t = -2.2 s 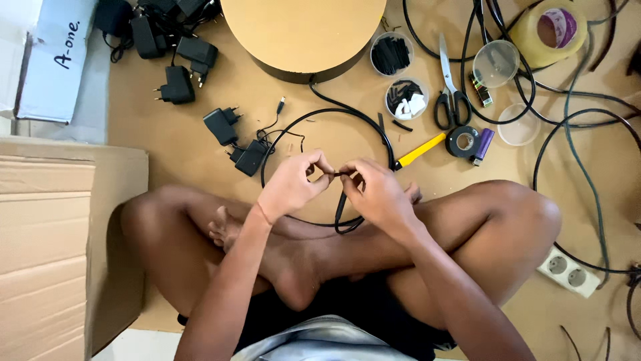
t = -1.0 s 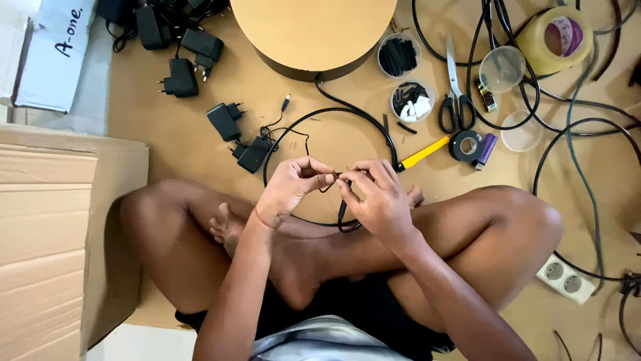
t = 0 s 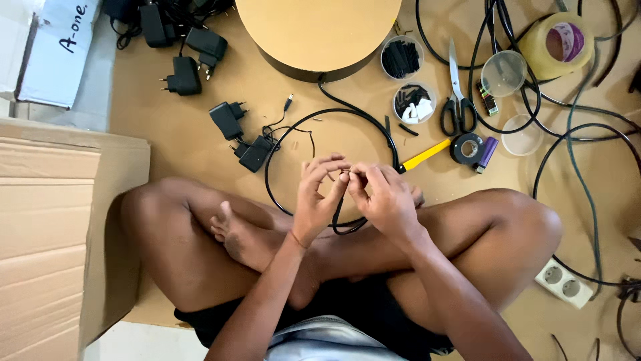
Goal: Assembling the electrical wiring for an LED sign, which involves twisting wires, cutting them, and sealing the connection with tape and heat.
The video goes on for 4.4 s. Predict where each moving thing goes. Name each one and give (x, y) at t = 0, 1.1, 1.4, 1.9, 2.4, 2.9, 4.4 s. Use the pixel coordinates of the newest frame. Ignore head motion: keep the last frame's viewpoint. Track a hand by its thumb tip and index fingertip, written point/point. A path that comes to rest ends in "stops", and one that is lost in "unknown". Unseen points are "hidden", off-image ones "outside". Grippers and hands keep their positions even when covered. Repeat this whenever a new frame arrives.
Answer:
thick black looped cable: (338, 211) (334, 214) (333, 213) (333, 215) (331, 215) (330, 214) (348, 234)
left hand: (347, 175)/(351, 166) (348, 176)/(351, 176) (345, 177)/(347, 180) (344, 177)/(346, 179) (342, 175)/(345, 174) (343, 178)/(342, 175) (354, 183)/(354, 183)

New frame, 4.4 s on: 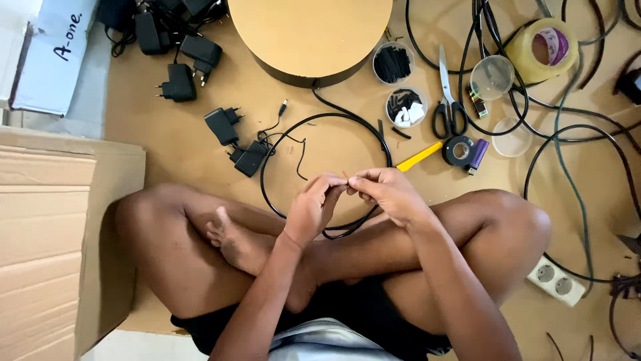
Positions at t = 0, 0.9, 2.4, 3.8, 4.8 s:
thick black looped cable: (343, 235) (339, 234) (325, 219) (338, 230) (339, 226)
right hand: (349, 181)/(349, 184) (358, 161)/(348, 180) (344, 182)/(341, 181) (348, 178)/(348, 185) (353, 171)/(347, 189)

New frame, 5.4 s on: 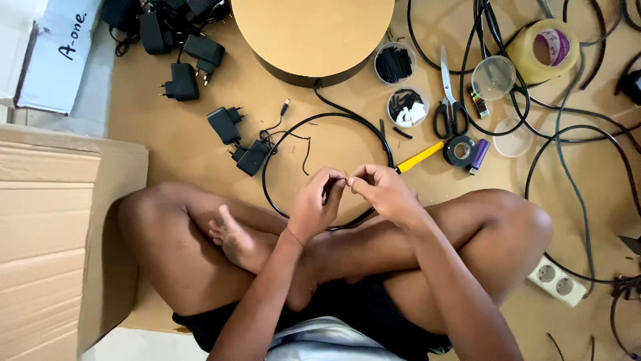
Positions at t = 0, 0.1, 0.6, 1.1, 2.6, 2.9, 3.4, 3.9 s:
right hand: (352, 181)/(352, 186) (348, 181)/(349, 185) (344, 177)/(344, 172) (351, 175)/(348, 186) (354, 175)/(350, 190) (353, 178)/(351, 192) (348, 184)/(352, 187) (443, 122)/(457, 112)

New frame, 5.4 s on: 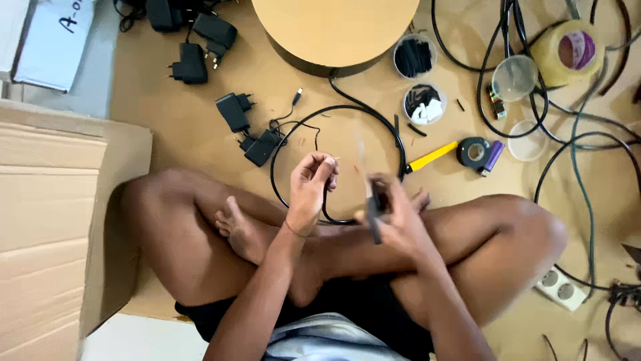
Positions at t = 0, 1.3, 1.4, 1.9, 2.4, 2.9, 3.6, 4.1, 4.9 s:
thick black looped cable: (333, 220) (336, 221) (336, 221) (337, 221) (343, 222) (345, 222) (353, 224) (351, 223) (331, 217)
thin black adapter wire: (317, 138) (316, 139) (316, 138) (319, 136) (324, 139) (327, 141) (328, 145) (329, 146) (317, 137)
black-handled scissors: (369, 193) (354, 186) (354, 187) (371, 176) (398, 162) (396, 160) (396, 164) (402, 162) (346, 179)
left hand: (333, 160)/(335, 164) (336, 166)/(337, 167) (336, 165)/(338, 167) (326, 170)/(336, 153) (350, 179)/(353, 160) (357, 181)/(361, 170) (365, 188)/(368, 180) (368, 185)/(370, 181) (324, 160)/(324, 162)
right hand: (356, 216)/(370, 174) (352, 212)/(355, 183) (354, 213)/(356, 190) (359, 199)/(373, 174) (368, 188)/(387, 164) (366, 187)/(386, 162) (369, 187)/(385, 164) (373, 186)/(390, 162) (339, 213)/(351, 177)

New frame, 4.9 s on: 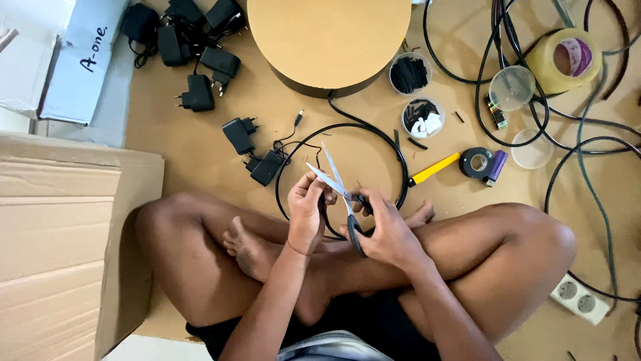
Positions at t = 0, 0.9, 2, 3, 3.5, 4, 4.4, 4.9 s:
thick black looped cable: (335, 233) (336, 235) (360, 234) (359, 241) stops
black-handled scissors: (345, 196) (355, 195) (466, 93) stops
left hand: (326, 177)/(326, 179) (332, 182)/(334, 177) (358, 184)/(358, 177) (350, 182)/(353, 180) (356, 187)/(357, 178) (357, 189)/(361, 180) (359, 192)/(353, 180) (359, 189)/(357, 184)
right hand: (342, 229)/(352, 193) (352, 217)/(358, 195) (464, 119)/(469, 108) (371, 182)/(369, 176) (373, 181)/(370, 179) (369, 181)/(364, 176) (370, 191)/(367, 186) (371, 190)/(369, 184)

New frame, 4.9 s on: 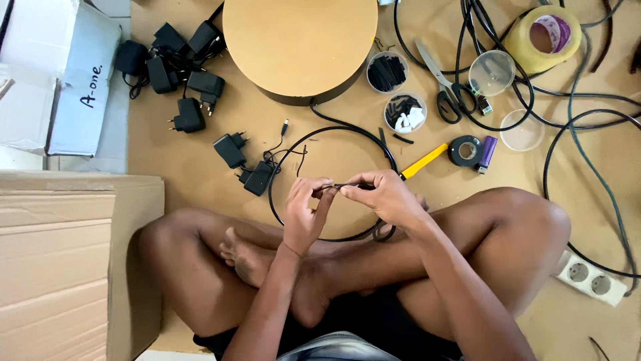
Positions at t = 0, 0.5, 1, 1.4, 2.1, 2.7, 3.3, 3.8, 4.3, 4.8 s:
thick black looped cable: (343, 239) (343, 238) (343, 239) (342, 239) (341, 230) (337, 232) (330, 235) (329, 240) (330, 242) (336, 241)
purple lighter: (488, 152) (488, 152) (488, 152) (488, 152) (488, 152) (488, 152) (488, 152) (483, 151) (495, 140) (394, 165)
left hand: (337, 188)/(334, 184) (333, 185)/(335, 184) (334, 188)/(337, 183) (334, 186)/(336, 184) (311, 178)/(318, 187) (318, 181)/(330, 186) (319, 183)/(316, 187) (325, 184)/(321, 188) (331, 190)/(330, 190) (332, 195)/(333, 193)
right hand: (351, 188)/(349, 183) (349, 190)/(347, 182) (353, 179)/(348, 180) (355, 181)/(349, 183) (333, 201)/(328, 191) (476, 137)/(486, 138) (494, 147)/(497, 158) (485, 162)/(485, 158) (488, 151)/(503, 153) (392, 163)/(384, 156)

